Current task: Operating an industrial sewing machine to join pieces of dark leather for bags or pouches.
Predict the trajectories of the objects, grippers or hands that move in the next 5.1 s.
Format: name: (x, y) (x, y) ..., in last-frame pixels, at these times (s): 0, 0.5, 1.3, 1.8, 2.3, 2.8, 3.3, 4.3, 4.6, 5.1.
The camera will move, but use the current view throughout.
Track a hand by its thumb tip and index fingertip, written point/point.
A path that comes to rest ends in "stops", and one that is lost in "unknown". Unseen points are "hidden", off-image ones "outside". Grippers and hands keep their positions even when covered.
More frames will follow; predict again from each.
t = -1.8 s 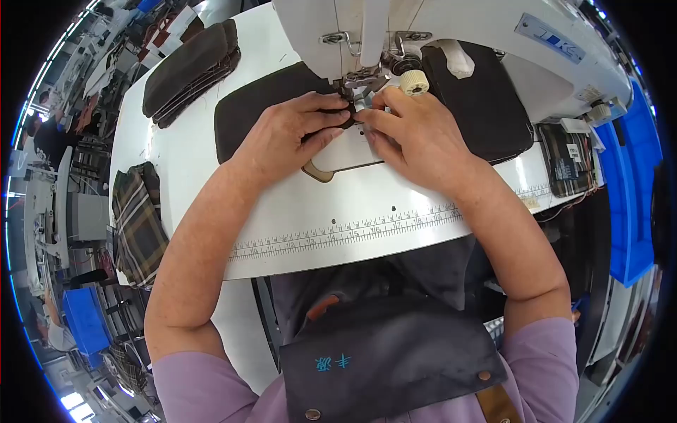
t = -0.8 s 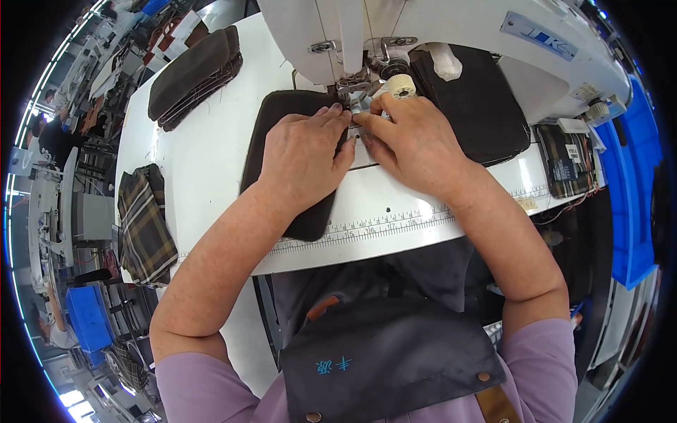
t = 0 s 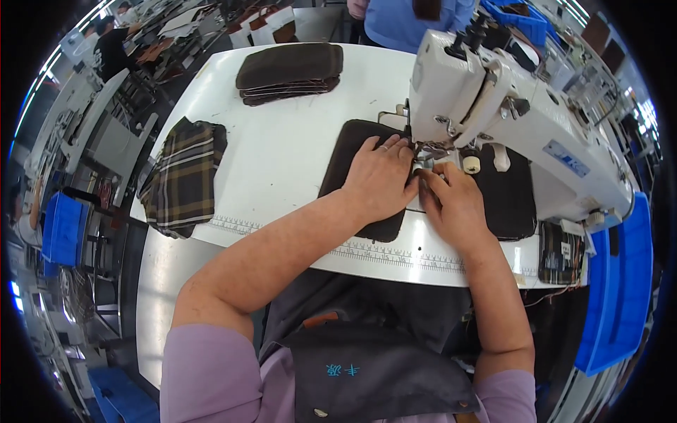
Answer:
dark stitched leather panel: (366, 178) (306, 220) (290, 67) stops
dark rounded leather panel: (506, 190) (506, 190) (506, 190) (506, 190) (505, 188) (516, 204) (463, 255) (434, 253) (435, 256) (429, 299)
plaid fabric panel: (182, 177) (182, 177) (182, 177) (182, 177) (182, 177) (182, 177) (182, 177) (183, 170) (205, 171) (323, 199)
left hand: (412, 176)/(404, 154) (361, 280)/(380, 225) (303, 97)/(310, 70) (442, 220)/(445, 207) (473, 220)/(477, 206) (473, 229)/(472, 225) (401, 299)/(416, 297) (205, 212)/(203, 206) (243, 204)/(242, 199) (340, 147)/(331, 128)
right hand: (425, 189)/(423, 173) (430, 185)/(425, 170) (423, 191)/(421, 175) (427, 249)/(425, 239) (469, 275)/(470, 265) (486, 265)/(481, 256) (505, 217)/(492, 218) (474, 218)/(470, 220) (477, 220)/(473, 224) (467, 271)/(474, 264)

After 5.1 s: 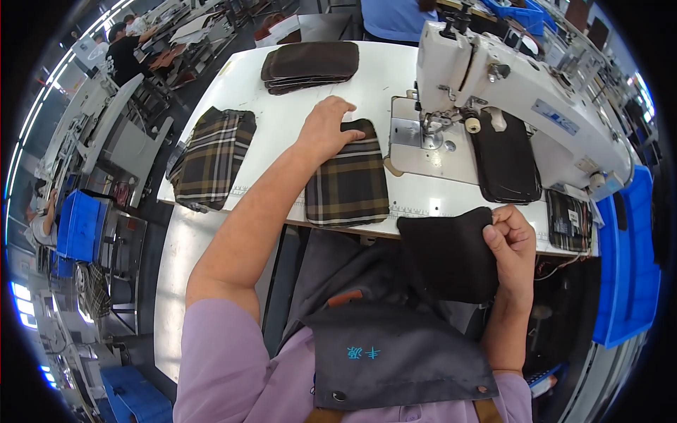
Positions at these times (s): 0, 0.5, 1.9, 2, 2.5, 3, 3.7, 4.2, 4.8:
dark rounded leather panel: (450, 255) (415, 245) (416, 227) (415, 229) (378, 207) (389, 184) (388, 177) (395, 166) (408, 160)
plaid fabric panel: (347, 178) (402, 182) hidden hidden hidden hidden hidden hidden (397, 211)
left hand: (362, 130)/(353, 114) (408, 165)/(403, 164) (403, 193)/(402, 189) (402, 193)/(399, 188) (398, 153)/(396, 148) (413, 138)/(410, 134) (410, 133)/(403, 128) (405, 170)/(407, 148) (397, 203)/(401, 198)
right hand: (482, 227)/(488, 221) (422, 214)/(428, 208) (422, 207)/(433, 211) (420, 207)/(432, 203) (421, 191)/(410, 172) (433, 168)/(423, 159) (432, 162)/(424, 153) (434, 165)/(430, 157) (411, 240)/(417, 222)

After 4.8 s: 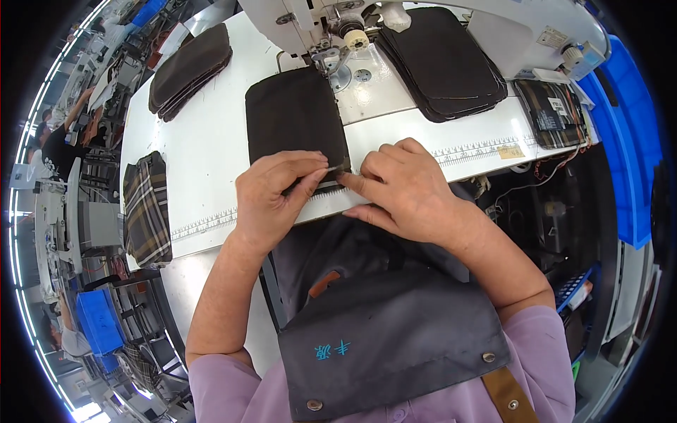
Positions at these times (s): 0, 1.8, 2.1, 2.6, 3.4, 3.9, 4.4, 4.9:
dark rounded leather panel: (296, 127) (296, 129) (296, 131) (297, 134) (286, 90) (278, 76) (264, 113) (272, 121)
plaid fabric panel: (330, 180) (305, 191) (305, 193) hidden hidden hidden hidden hidden
left hand: (320, 175)/(320, 167) (270, 197)/(270, 195) (267, 202)/(269, 200) (289, 215)/(300, 193) (324, 137)/(333, 127) (315, 101)/(322, 90) (323, 102)/(324, 89) (324, 107)/(323, 87)
right hand: (357, 208)/(353, 186) (363, 178)/(358, 171) (361, 180)/(355, 173) (365, 194)/(362, 181) (359, 132)/(352, 123) (345, 108)/(337, 92) (347, 105)/(344, 91) (353, 117)/(349, 107)

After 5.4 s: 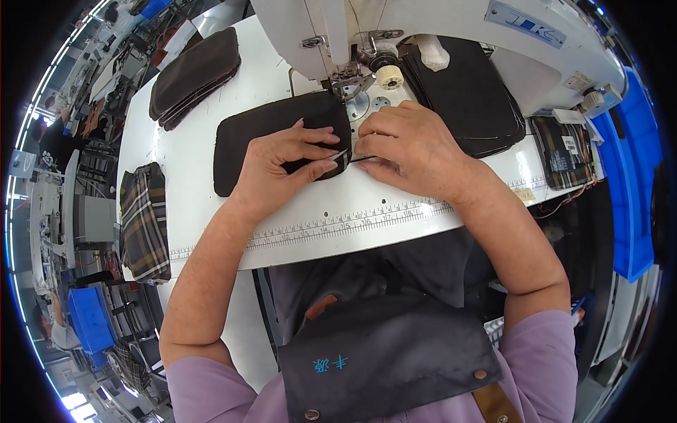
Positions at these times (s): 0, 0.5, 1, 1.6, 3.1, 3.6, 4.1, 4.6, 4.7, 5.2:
dark rounded leather panel: (281, 142) (279, 141) (280, 132) (278, 122) (288, 156) (309, 170) (312, 162) stops
plaid fabric panel: (337, 164) hidden hidden hidden hidden hidden hidden (341, 214) hidden hidden
left hand: (330, 170)/(333, 154) (327, 172)/(343, 156) (331, 159)/(345, 140) (327, 148)/(345, 134) (331, 134)/(335, 112) (336, 138)/(329, 102) (349, 185)/(353, 136) (332, 210)/(349, 185) (333, 213)/(351, 191) (341, 221)/(359, 191)
right hand: (370, 165)/(366, 153) (368, 177)/(359, 167) (363, 170)/(364, 160) (365, 148)/(366, 140) (364, 134)/(360, 111) (366, 139)/(363, 121) (371, 197)/(371, 170) (369, 229)/(367, 209) (370, 233)/(367, 215) (376, 240)/(371, 223)

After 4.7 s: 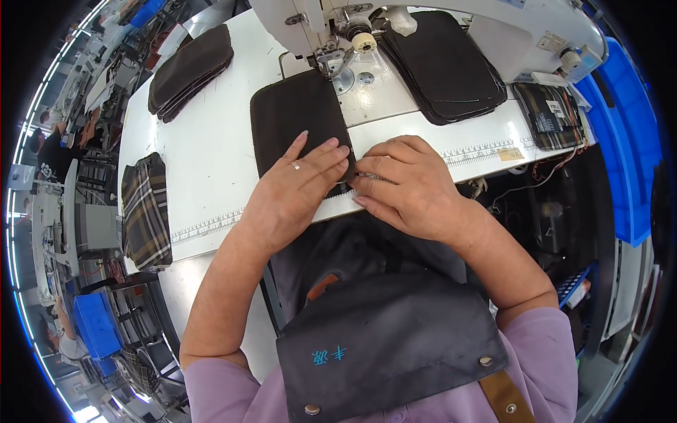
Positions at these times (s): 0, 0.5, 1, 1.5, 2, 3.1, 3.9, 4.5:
dark rounded leather panel: (301, 132) (302, 135) (295, 114) (287, 84) (287, 82) (269, 108) (275, 125) (275, 121)
left hand: (326, 183)/(342, 160) (334, 191)/(349, 160) (330, 160)/(341, 133) (317, 117)/(328, 98) (320, 117)/(332, 105) (327, 107)/(330, 96) (317, 119)/(328, 99) (320, 124)/(330, 104)
right hand: (363, 198)/(358, 180) (370, 206)/(363, 188) (360, 173)/(359, 159) (350, 128)/(346, 115) (350, 118)/(351, 112) (352, 111)/(346, 91) (352, 121)/(350, 115) (355, 139)/(350, 130)

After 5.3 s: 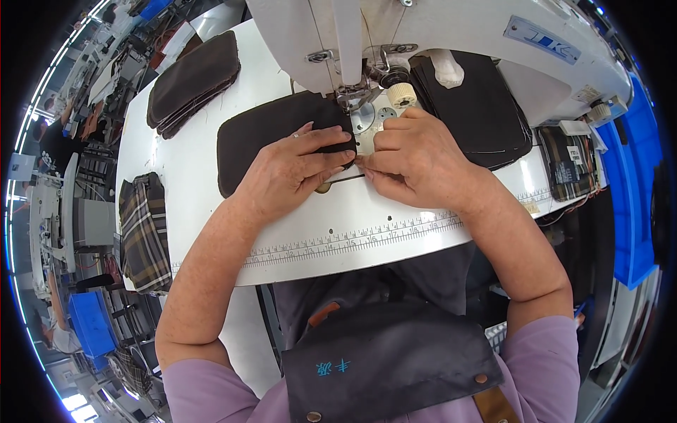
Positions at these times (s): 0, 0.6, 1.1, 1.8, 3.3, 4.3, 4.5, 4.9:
dark rounded leather panel: (285, 142) (283, 135) (276, 140) (308, 160) (192, 82) stops
dark rounded leather panel: (474, 109) (474, 109) (474, 109) (474, 109) (474, 109) (479, 109) (524, 126) (399, 239)
left hand: (333, 169)/(350, 151) (337, 160)/(350, 147) (340, 136)/(346, 121) (352, 127)/(341, 109) (261, 128)/(257, 105) (440, 137)/(444, 126) (462, 155)/(478, 146) (348, 310)/(361, 299)
right hand: (375, 172)/(374, 167) (375, 158)/(368, 152) (369, 152)/(361, 127) (375, 146)/(366, 121) (377, 150)/(370, 127) (474, 217)/(477, 207) (490, 213)/(483, 202) (431, 171)/(427, 159)

